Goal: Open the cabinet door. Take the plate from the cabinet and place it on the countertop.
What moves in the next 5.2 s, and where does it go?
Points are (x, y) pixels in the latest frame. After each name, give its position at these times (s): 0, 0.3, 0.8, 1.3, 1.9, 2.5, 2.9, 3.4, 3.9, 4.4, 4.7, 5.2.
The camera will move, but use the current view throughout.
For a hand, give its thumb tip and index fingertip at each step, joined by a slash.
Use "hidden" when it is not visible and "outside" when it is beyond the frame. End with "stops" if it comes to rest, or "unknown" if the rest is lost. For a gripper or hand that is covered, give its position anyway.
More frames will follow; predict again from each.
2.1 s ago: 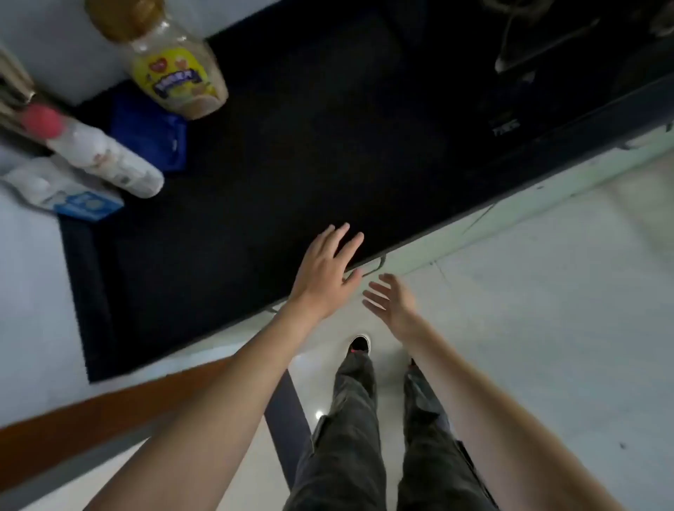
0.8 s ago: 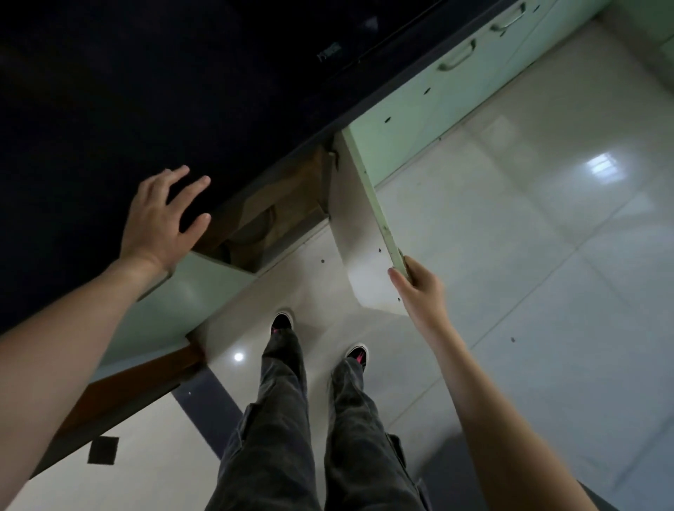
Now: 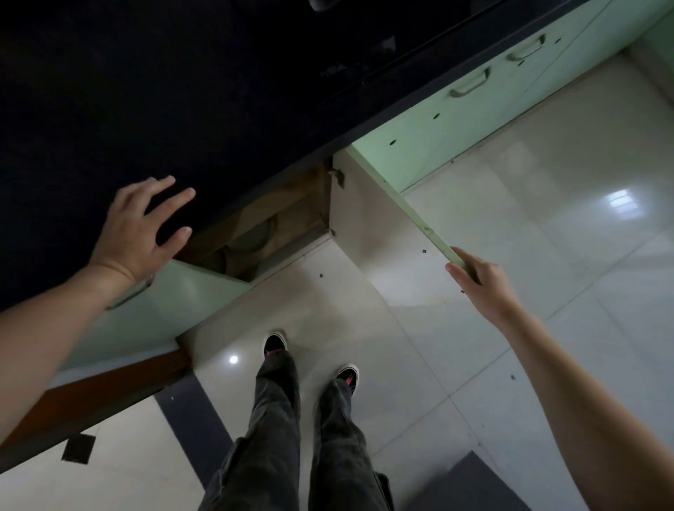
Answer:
light green cabinet door: (390, 227) (373, 238) stops
light green cabinet door: (158, 316) (158, 316) (158, 316) (85, 334) (113, 378) (115, 416) (115, 416) (119, 410) (109, 416) stops
white plate with 'Life' lettering: hidden hidden hidden hidden (198, 269) (198, 269) (198, 269) (198, 269) (198, 269) (198, 269) (198, 269) (207, 284)
left hand: (188, 224)/(190, 190) (189, 227)/(191, 196) (79, 315)/(80, 310) (90, 295)/(100, 285) (123, 398)/(139, 403) outside outside outside (187, 486)/(177, 473) (221, 340)/(217, 336) (200, 298)/(194, 295) (207, 305)/(198, 301)
right hand: (449, 266)/(445, 250) (419, 259)/(439, 228) (115, 266)/(97, 229) (102, 281)/(56, 265) (99, 278)/(54, 265) (92, 282)/(51, 263) (94, 279)/(54, 265) (90, 292)/(45, 276) (237, 380)/(232, 367) (258, 289)/(252, 289) (231, 267)/(228, 263) (231, 282)/(221, 270)

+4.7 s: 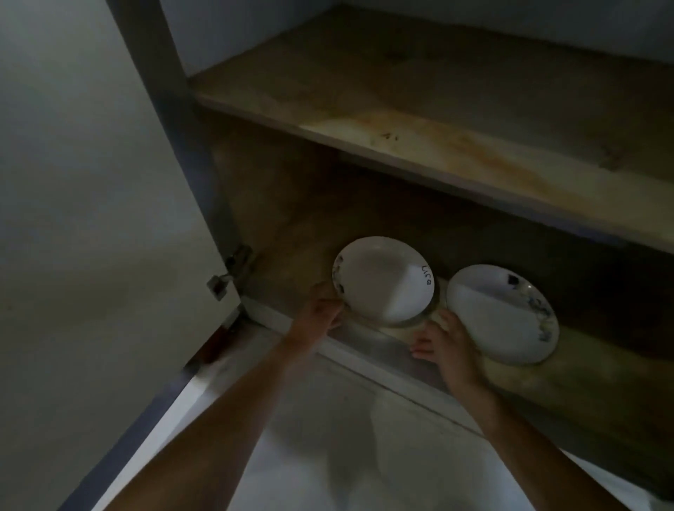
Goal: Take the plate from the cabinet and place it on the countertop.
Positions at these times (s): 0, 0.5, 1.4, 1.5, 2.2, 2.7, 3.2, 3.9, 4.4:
white plate with 'Life' lettering: (383, 280) (381, 298) hidden hidden hidden hidden hidden hidden hidden
left hand: (341, 305)/(339, 292) (342, 322)/(338, 302) unknown
right hand: (426, 324)/(428, 314) (413, 339)/(419, 307) unknown

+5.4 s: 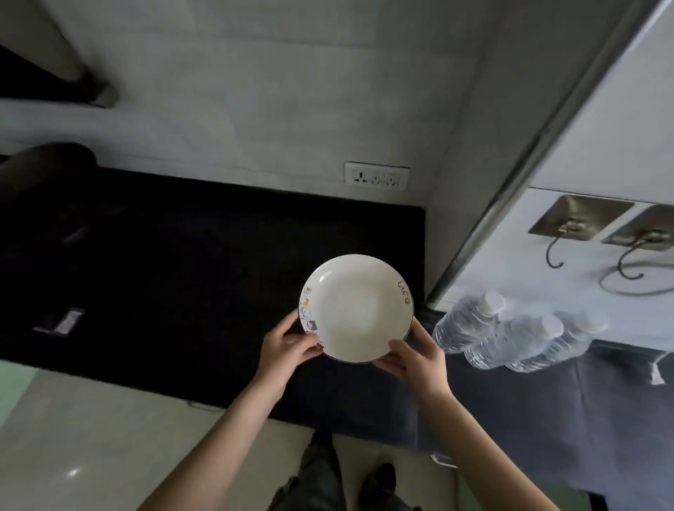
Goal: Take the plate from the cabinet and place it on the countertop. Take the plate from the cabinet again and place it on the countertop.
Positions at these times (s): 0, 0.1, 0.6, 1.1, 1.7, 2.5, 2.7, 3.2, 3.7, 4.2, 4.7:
white plate with 'Life' lettering: (356, 308) (355, 285) (360, 249) (364, 242) (369, 234) stops
left hand: (320, 336)/(307, 307) (320, 310)/(311, 281) (333, 259)/(326, 241) (337, 252)/(333, 241) (244, 444)/(249, 430) outside outside outside outside outside outside
right hand: (390, 348)/(395, 312) (383, 325)/(390, 295) (377, 274)/(393, 260) (382, 264)/(390, 259) (357, 394)/(346, 401) outside outside outside outside outside outside

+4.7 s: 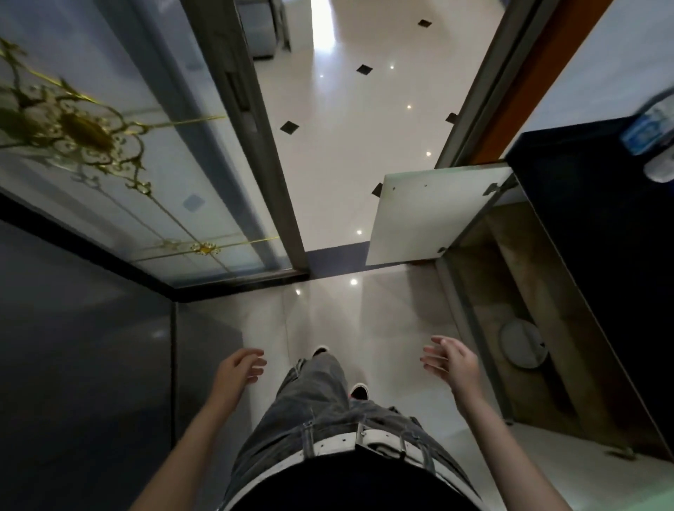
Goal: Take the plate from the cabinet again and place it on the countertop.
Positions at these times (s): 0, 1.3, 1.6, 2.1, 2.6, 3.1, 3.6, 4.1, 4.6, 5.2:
white plate with cartoon rim pattern: (523, 343) (523, 343) (523, 343) (505, 341) (475, 324) (526, 305) (410, 446) outside outside hidden
left hand: (255, 359)/(265, 359) (482, 303)/(485, 303) (500, 321)/(502, 319) (486, 325)/(496, 320) (449, 301)/(459, 296) (494, 265)/(520, 258) (423, 386)/(442, 410) outside outside unknown
right hand: (443, 345)/(430, 344) (505, 364)/(506, 360) (514, 368)/(513, 368) (497, 359)/(503, 357) (466, 356)/(480, 353) (495, 351)/(526, 359) (351, 452)/(358, 487) outside outside unknown

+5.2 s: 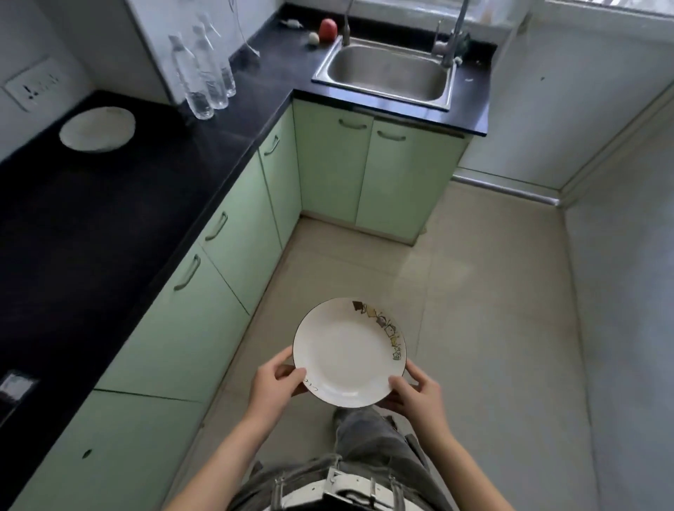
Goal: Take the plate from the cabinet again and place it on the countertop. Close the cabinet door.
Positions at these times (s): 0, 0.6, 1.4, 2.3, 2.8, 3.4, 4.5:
white plate with cartoon rim pattern: (349, 352) (275, 198) (111, 148) (39, 166) (39, 170) (22, 135) hidden
left hand: (301, 376)/(304, 348) (251, 232)/(239, 223) (114, 189)/(95, 199) (38, 200)/(17, 203) (36, 201)/(17, 205) (63, 191)/(57, 187) (403, 303)/(394, 305)
right hand: (390, 386)/(392, 356) (315, 209)/(308, 196) (148, 144)/(134, 140) (79, 163)/(71, 160) (80, 166)/(75, 165) (104, 148)/(101, 155) (246, 334)/(258, 336)

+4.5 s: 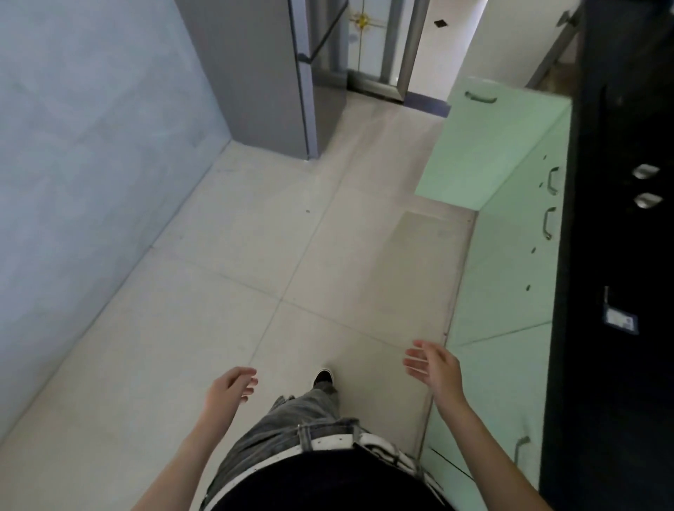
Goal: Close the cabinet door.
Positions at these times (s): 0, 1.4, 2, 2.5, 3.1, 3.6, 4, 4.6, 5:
light green cabinet door: (490, 142) (490, 142) (490, 142) (490, 142) (490, 142) (485, 122) (523, 94) (552, 77) (563, 71)
left hand: (247, 381)/(258, 379) (333, 53)/(338, 52) (394, 5)/(399, 5) outside (577, 9)/(589, 17) (592, 51)/(607, 60) stops
right hand: (425, 348)/(412, 348) (433, 61)/(424, 64) (476, 30)/(468, 32) (508, 13)/(504, 9) (529, 59)/(534, 70) (526, 89)/(537, 99) (554, 71)/(550, 93) (563, 65)/(561, 90) (572, 67)/(566, 92)

